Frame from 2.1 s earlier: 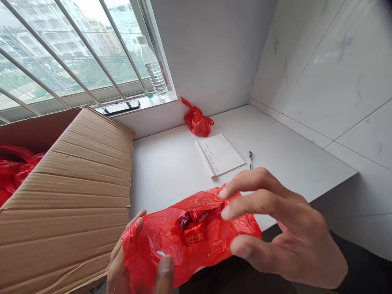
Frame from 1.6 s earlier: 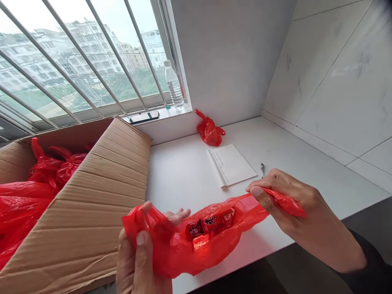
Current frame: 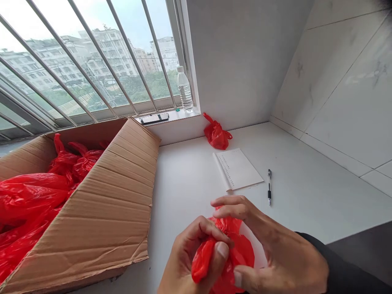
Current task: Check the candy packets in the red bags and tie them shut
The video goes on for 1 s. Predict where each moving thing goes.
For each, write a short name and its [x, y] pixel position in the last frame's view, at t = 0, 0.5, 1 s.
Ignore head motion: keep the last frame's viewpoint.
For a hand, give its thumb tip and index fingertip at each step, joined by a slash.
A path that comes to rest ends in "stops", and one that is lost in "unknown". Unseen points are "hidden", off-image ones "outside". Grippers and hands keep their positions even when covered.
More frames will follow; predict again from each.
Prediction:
left hand: [231, 239]/[225, 251] [210, 235]/[220, 230] [212, 242]/[220, 221]
right hand: [233, 274]/[213, 227] [224, 242]/[209, 219] [224, 216]/[223, 227]

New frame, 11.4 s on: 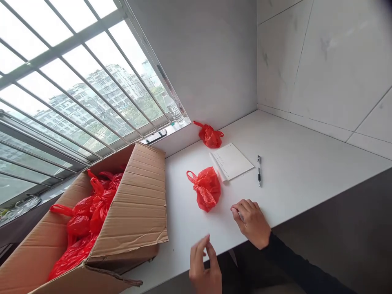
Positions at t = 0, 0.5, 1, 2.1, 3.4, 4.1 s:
red plastic bag of candy packets: [207, 189] [207, 189] [217, 199] [225, 216] [217, 207] [212, 207]
left hand: [210, 230]/[206, 224] [199, 187]/[196, 184] [203, 198]/[206, 193] [211, 215]/[215, 214] [194, 210]/[192, 203] [185, 217]/[186, 215]
right hand: [236, 210]/[233, 213] [233, 219]/[230, 222] [237, 211]/[233, 203] [226, 205]/[226, 207] [230, 186]/[234, 193] [212, 213]/[202, 204]

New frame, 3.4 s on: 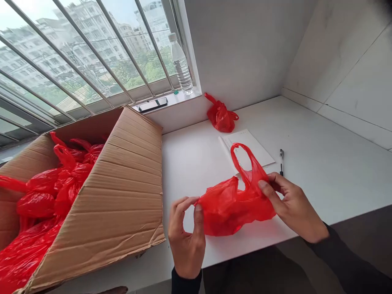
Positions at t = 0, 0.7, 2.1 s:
red plastic bag of candy packets: [233, 206] [235, 210] [227, 227]
left hand: [204, 208]/[203, 199] [198, 222]/[198, 218] [209, 244]/[203, 226]
right hand: [257, 182]/[258, 190] [238, 220]/[224, 205] [231, 213]/[226, 211]

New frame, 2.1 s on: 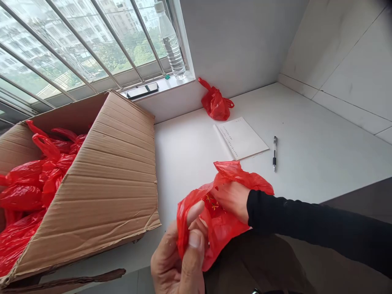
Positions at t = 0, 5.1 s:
red plastic bag of candy packets: [219, 211] [225, 201]
left hand: [199, 225]/[194, 209] [217, 208]/[201, 193]

